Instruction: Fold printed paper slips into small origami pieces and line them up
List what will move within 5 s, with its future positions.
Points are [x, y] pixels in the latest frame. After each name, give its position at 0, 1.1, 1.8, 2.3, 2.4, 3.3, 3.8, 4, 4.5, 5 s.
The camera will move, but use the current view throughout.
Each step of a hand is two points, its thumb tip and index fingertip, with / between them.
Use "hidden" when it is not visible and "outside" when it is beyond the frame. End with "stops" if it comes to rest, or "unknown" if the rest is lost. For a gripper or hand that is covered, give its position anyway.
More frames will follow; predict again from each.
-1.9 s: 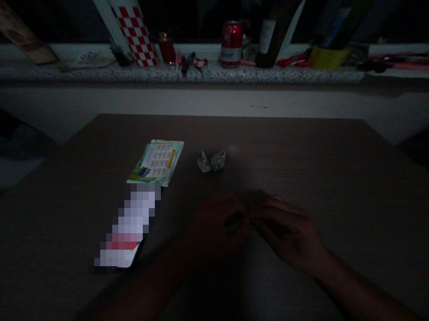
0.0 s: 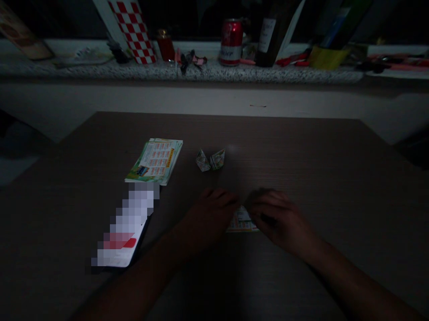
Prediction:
left hand: [232, 216]/[243, 210] [222, 225]/[222, 230] [231, 218]/[229, 222] [231, 215]/[230, 219] [231, 214]/[230, 218] [231, 213]/[230, 217] [231, 213]/[230, 218] [231, 213]/[230, 217] [242, 217]/[233, 217] [220, 215]/[213, 218]
right hand: [253, 216]/[248, 217] [250, 227]/[245, 228] [247, 221]/[246, 226] [246, 218]/[246, 223] [246, 218]/[245, 223] [242, 218]/[245, 219] [241, 219]/[250, 222] [246, 219]/[253, 221] [254, 221]/[260, 222] [253, 220]/[260, 224]

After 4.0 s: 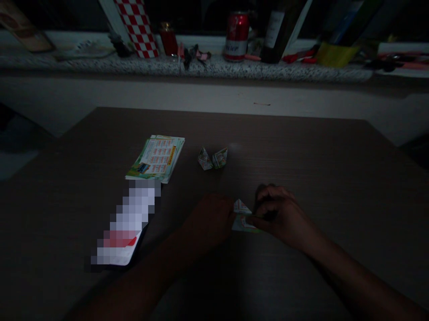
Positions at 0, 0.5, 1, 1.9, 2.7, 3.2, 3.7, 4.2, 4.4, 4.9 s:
printed paper slip folded into a triangle: [243, 217] [244, 217] [240, 218] [242, 216] [244, 210] [249, 208] stops
left hand: [233, 213]/[232, 216] [244, 217]/[234, 217] [222, 215]/[215, 218] [232, 219]/[234, 206] [243, 218]/[245, 197] [252, 213]/[246, 197] [255, 212]/[251, 209] [255, 213]/[250, 206] [254, 215]/[250, 206] [252, 213]/[247, 202]
right hand: [248, 219]/[255, 221] [256, 221]/[263, 223] [256, 220]/[262, 224] [259, 221]/[246, 205] [255, 215]/[257, 213] [255, 216]/[254, 197] [255, 220]/[255, 198] [259, 219]/[261, 201] [267, 221]/[264, 202] [254, 218]/[254, 198]

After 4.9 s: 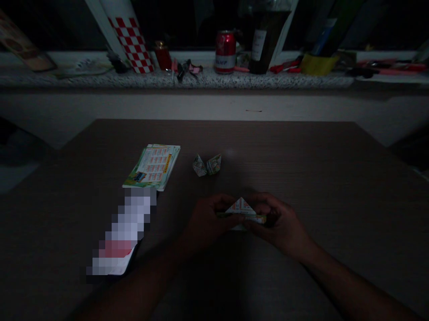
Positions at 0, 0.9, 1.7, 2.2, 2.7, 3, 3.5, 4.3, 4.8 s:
printed paper slip folded into a triangle: [242, 213] [252, 208] [252, 210] [251, 216] [249, 206] [244, 203] [239, 211] [241, 215] [240, 215]
left hand: [244, 218]/[240, 206] [234, 209]/[229, 207] [239, 213]/[239, 222] [242, 219]/[223, 238] [236, 207]/[237, 222] [232, 201]/[237, 214] [239, 209]/[238, 222] [242, 212]/[239, 226] [242, 211]/[243, 201]
right hand: [246, 222]/[246, 202] [252, 213]/[258, 198] [249, 215]/[253, 200] [249, 222]/[252, 201] [251, 212]/[253, 198] [259, 202]/[261, 191] [253, 208]/[253, 208] [254, 210]/[263, 227] [263, 202]/[252, 209]

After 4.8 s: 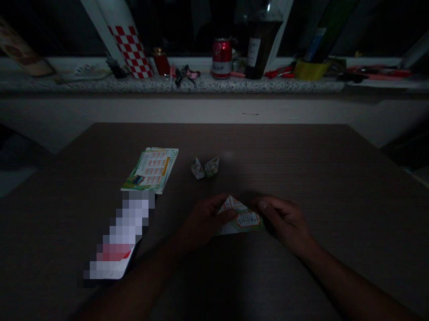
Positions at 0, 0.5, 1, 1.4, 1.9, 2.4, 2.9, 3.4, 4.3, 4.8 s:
left hand: [239, 213]/[241, 204] [242, 216]/[244, 197] [233, 223]/[235, 215] [229, 228]/[234, 220] [229, 226]/[232, 220] [227, 225]/[229, 220] [228, 217]/[230, 218] [229, 211]/[229, 212] [229, 212]/[234, 205] [227, 213]/[234, 203]
right hand: [260, 204]/[250, 211] [252, 213]/[246, 208] [251, 210]/[243, 198] [247, 226]/[240, 223] [247, 226]/[239, 223] [247, 223]/[243, 223] [249, 217]/[243, 218] [248, 212]/[240, 211] [249, 213]/[235, 199] [246, 215]/[235, 198]

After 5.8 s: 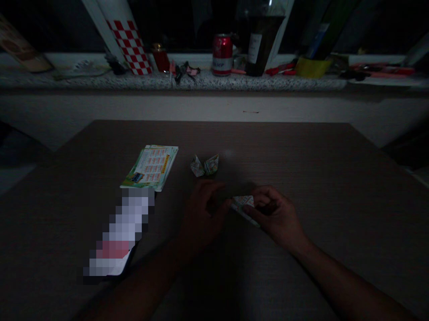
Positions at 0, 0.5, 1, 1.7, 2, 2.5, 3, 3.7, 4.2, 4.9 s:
printed paper slip folded into a triangle: [245, 207] [245, 208] [245, 215] [249, 221] [251, 220] [248, 208] [247, 204] [250, 202] [251, 203] [251, 208]
left hand: [227, 201]/[225, 187] [239, 212]/[241, 215] [238, 216]/[239, 221] [235, 215]/[232, 206] [233, 219]/[232, 215] [235, 215]/[235, 214] [235, 210]/[223, 208] [231, 204]/[230, 200] [236, 208]/[234, 213] [241, 215]/[231, 235]
right hand: [244, 206]/[252, 198] [245, 209]/[256, 201] [241, 218]/[249, 203] [245, 225]/[249, 207] [250, 226]/[251, 205] [250, 212]/[252, 193] [252, 207]/[257, 189] stops

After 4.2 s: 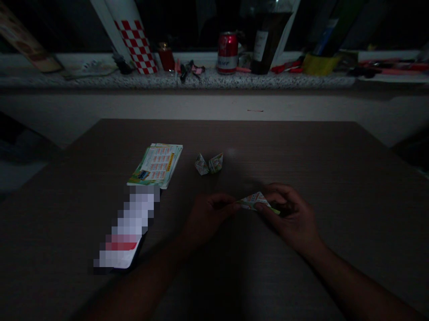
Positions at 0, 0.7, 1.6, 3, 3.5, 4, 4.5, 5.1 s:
printed paper slip folded into a triangle: [255, 202] [255, 206] [257, 200] [248, 211] [249, 210] [249, 214] [248, 215] [240, 213]
left hand: [240, 206]/[239, 211] [245, 213]/[235, 233] [250, 217]/[248, 237] [240, 219]/[237, 227] [241, 213]/[242, 221] [247, 223]/[246, 228] [251, 219]/[251, 231] [242, 216]/[241, 226]
right hand: [259, 204]/[265, 189] [257, 206]/[265, 188] [251, 219]/[254, 228] [264, 215]/[263, 213] [265, 208]/[271, 213] [263, 205]/[270, 191] [255, 216]/[256, 226] [264, 209]/[260, 206]

